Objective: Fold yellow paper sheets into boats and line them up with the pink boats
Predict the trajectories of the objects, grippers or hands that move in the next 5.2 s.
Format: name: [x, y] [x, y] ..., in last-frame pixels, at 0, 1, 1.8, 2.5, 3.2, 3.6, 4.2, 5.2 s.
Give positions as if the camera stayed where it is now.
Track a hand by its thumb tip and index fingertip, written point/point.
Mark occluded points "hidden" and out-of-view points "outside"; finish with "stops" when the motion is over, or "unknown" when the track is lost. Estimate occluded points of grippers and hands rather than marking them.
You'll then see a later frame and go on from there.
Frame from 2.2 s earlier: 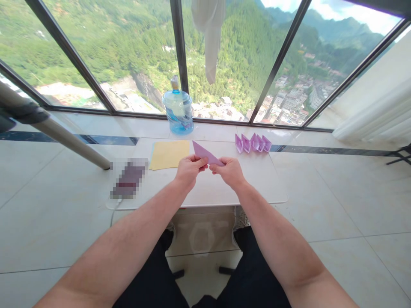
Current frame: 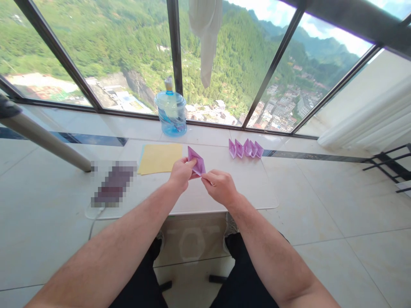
pink paper boat: [196, 162] [228, 146] stops
yellow paper sheet: [160, 158] [160, 158] [160, 158] [160, 158] [159, 155] [171, 156] [203, 164] [202, 165]
left hand: [199, 159]/[198, 161] [203, 164]/[199, 161] [205, 165]/[201, 163] [166, 170]/[166, 170] [164, 170]/[165, 169] [162, 164]/[163, 157] [197, 164]/[195, 161] [188, 164]/[191, 159]
right hand: [204, 177]/[201, 183] [229, 155]/[227, 155] [223, 152]/[223, 153] [170, 165]/[177, 161] [166, 164]/[167, 160] [175, 158]/[184, 147] [217, 171]/[219, 153] [217, 166]/[213, 162]

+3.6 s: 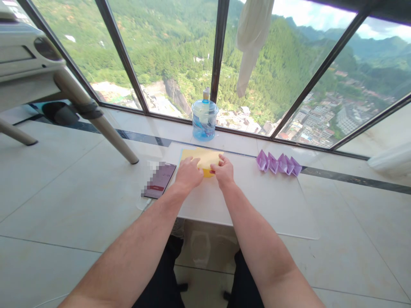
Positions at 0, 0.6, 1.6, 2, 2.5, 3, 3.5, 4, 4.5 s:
yellow paper sheet: [207, 162] [240, 175] [239, 176] [238, 172] [237, 173] [238, 174] [241, 176] [241, 157] [244, 160]
left hand: [199, 169]/[200, 161] [235, 175]/[231, 170] [227, 173]/[228, 168] [225, 173]/[228, 168] [228, 174]/[226, 172] [231, 175]/[229, 173] [234, 177]/[231, 175] [233, 156]/[234, 153] [238, 153]/[237, 149]
right hand: [211, 164]/[219, 154] [255, 185]/[255, 165] [255, 180]/[250, 174] [257, 175]/[252, 177] [266, 175]/[266, 168] [267, 171]/[266, 169] [273, 170]/[271, 170] stops

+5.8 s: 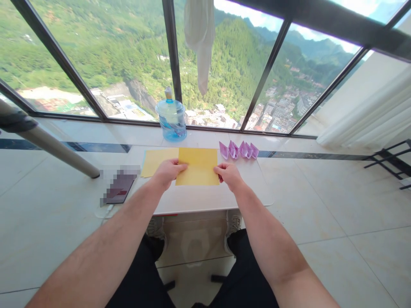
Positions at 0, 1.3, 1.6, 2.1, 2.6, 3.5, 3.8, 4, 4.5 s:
pink paper boat: hidden [237, 150] [235, 148] [235, 149] [235, 141] [198, 165] [198, 163] stops
left hand: [190, 168]/[190, 164] [192, 167]/[191, 167] [191, 169]/[191, 169] [189, 170]/[189, 171] [183, 159]/[181, 154] [186, 162]/[183, 161] [192, 160]/[191, 156] [194, 161]/[193, 161] [198, 160]/[195, 159]
right hand: [213, 169]/[216, 172] [237, 158]/[236, 157] [240, 157]/[238, 157] [237, 158]/[238, 156] [239, 153]/[236, 154] [210, 166]/[214, 168] [209, 163]/[213, 160] [208, 163]/[211, 161] [209, 164]/[213, 165]

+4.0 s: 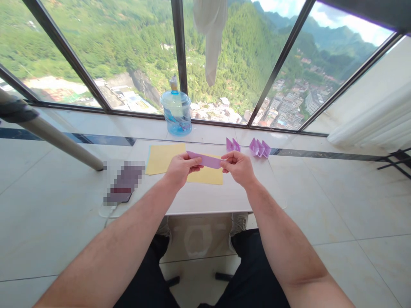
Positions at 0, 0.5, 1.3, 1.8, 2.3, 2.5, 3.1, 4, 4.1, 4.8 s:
pink paper boat: [236, 145] [236, 145] [236, 145] [236, 145] [246, 142] [236, 135] [208, 159] [230, 149] [244, 146] [250, 148]
pink paper boat: [207, 160] [208, 159] [246, 148] [243, 147] stops
left hand: [204, 160]/[202, 159] [208, 158]/[204, 157] [228, 172]/[226, 175] [224, 171]/[221, 174] [221, 166]/[219, 169] [210, 153]/[207, 148] [199, 152]/[195, 151] [213, 157]/[207, 155] [228, 158]/[223, 160] [246, 155]/[242, 156]
right hand: [219, 163]/[222, 160] [220, 163]/[224, 164] [251, 156]/[252, 158] [242, 160]/[243, 152] [248, 151]/[244, 153] [243, 149]/[240, 152] [223, 164]/[225, 166] [238, 158]/[239, 161] [246, 158]/[245, 160] [248, 161]/[247, 155]

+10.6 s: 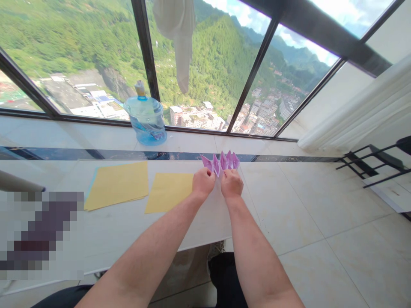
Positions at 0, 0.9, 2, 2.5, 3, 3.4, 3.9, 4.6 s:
pink paper boat: hidden hidden hidden hidden [238, 181] [254, 165] [242, 161] [240, 162]
left hand: [212, 174]/[212, 178] [214, 172]/[215, 170] [252, 186]/[252, 187] [250, 186]/[252, 188] [251, 189]/[255, 191] [243, 196]/[245, 197] [238, 173]/[235, 156] [230, 177]/[228, 174]
right hand: [225, 173]/[223, 174] [224, 173]/[222, 171] [254, 188]/[249, 187] unknown

